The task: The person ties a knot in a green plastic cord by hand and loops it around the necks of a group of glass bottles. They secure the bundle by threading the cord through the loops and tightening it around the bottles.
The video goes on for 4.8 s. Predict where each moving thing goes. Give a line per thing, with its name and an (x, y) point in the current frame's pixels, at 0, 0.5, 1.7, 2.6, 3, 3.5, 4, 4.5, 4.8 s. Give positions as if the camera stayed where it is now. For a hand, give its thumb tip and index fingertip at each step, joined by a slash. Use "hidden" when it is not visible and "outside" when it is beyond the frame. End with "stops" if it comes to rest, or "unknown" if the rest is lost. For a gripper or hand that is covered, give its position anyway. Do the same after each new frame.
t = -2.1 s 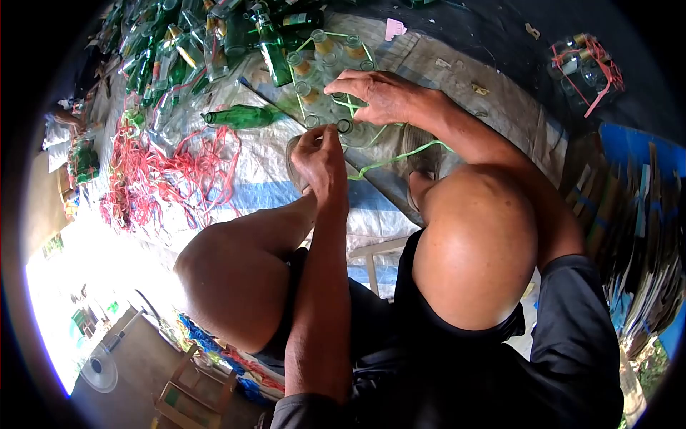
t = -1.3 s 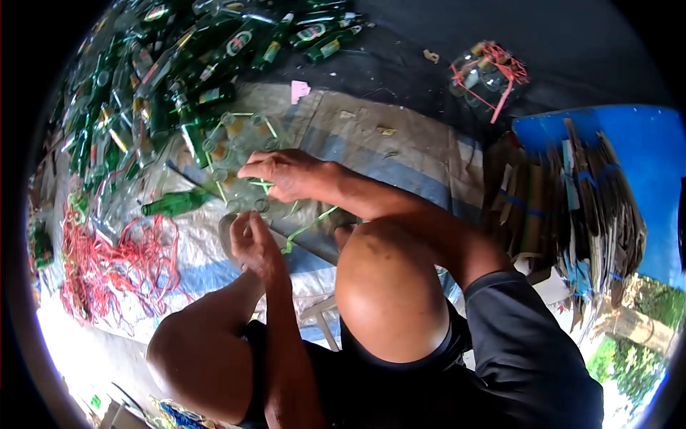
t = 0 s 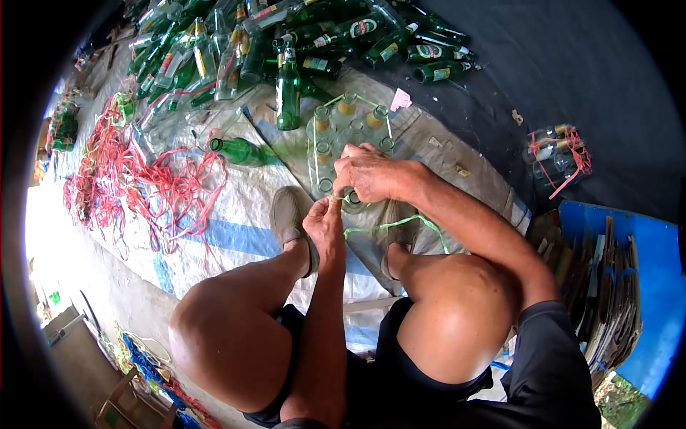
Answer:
green plastic cord: (343, 197) (345, 196) (351, 177) (348, 179) (342, 197) (346, 190) (348, 190) (349, 186) (348, 184)
left hand: (336, 192)/(338, 200) (337, 191)/(343, 202) (340, 194)/(347, 195) (334, 200)/(336, 202) (330, 202)/(329, 204) (330, 206)/(328, 206) (326, 203)/(323, 204) (329, 185)/(320, 187) (330, 169)/(326, 170)
right hand: (360, 188)/(341, 196) (353, 180)/(353, 183) (362, 149)/(364, 148) (362, 154)/(357, 151) (347, 204)/(358, 165) (349, 197)/(356, 167) stops

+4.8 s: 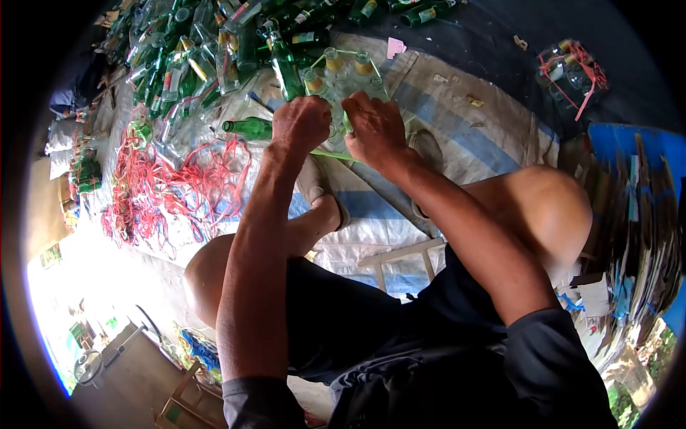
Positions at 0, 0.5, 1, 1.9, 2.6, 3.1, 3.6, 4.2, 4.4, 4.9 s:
green plastic cord: (346, 124) (345, 126) (344, 120) (322, 124) (325, 124) (327, 124) (337, 116) (346, 113) stops
left hand: (325, 115)/(324, 117) (323, 122)/(321, 118) (318, 133)/(317, 135) (319, 132)/(320, 133) (324, 123)/(319, 133) (322, 120)/(321, 127) (327, 116)/(328, 121) stops
right hand: (355, 133)/(347, 106) (356, 129)/(348, 107) (352, 130)/(343, 104) (335, 122)/(322, 123) (340, 122)/(328, 123) (341, 115)/(336, 113) (347, 108)/(353, 103) (358, 96)/(371, 94) (360, 93)/(374, 91) (364, 91)/(372, 95)

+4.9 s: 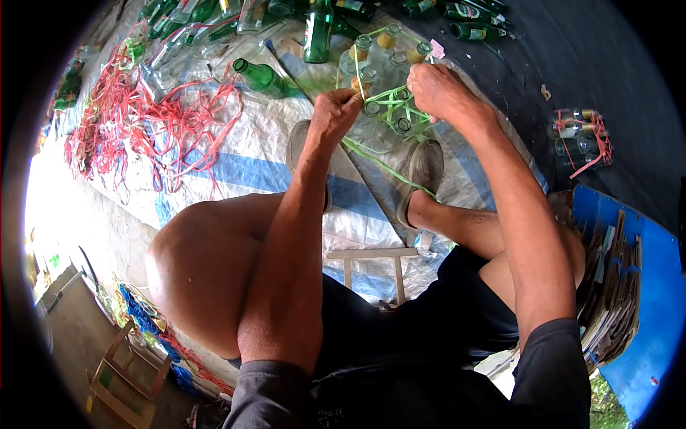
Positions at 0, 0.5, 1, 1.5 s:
left hand: (366, 93)/(364, 105) (358, 91)/(357, 84) (351, 87)/(353, 68) (353, 84)/(359, 65)
right hand: (416, 85)/(420, 93) (411, 88)/(404, 91) (397, 126)/(410, 124) (384, 132)/(399, 125)

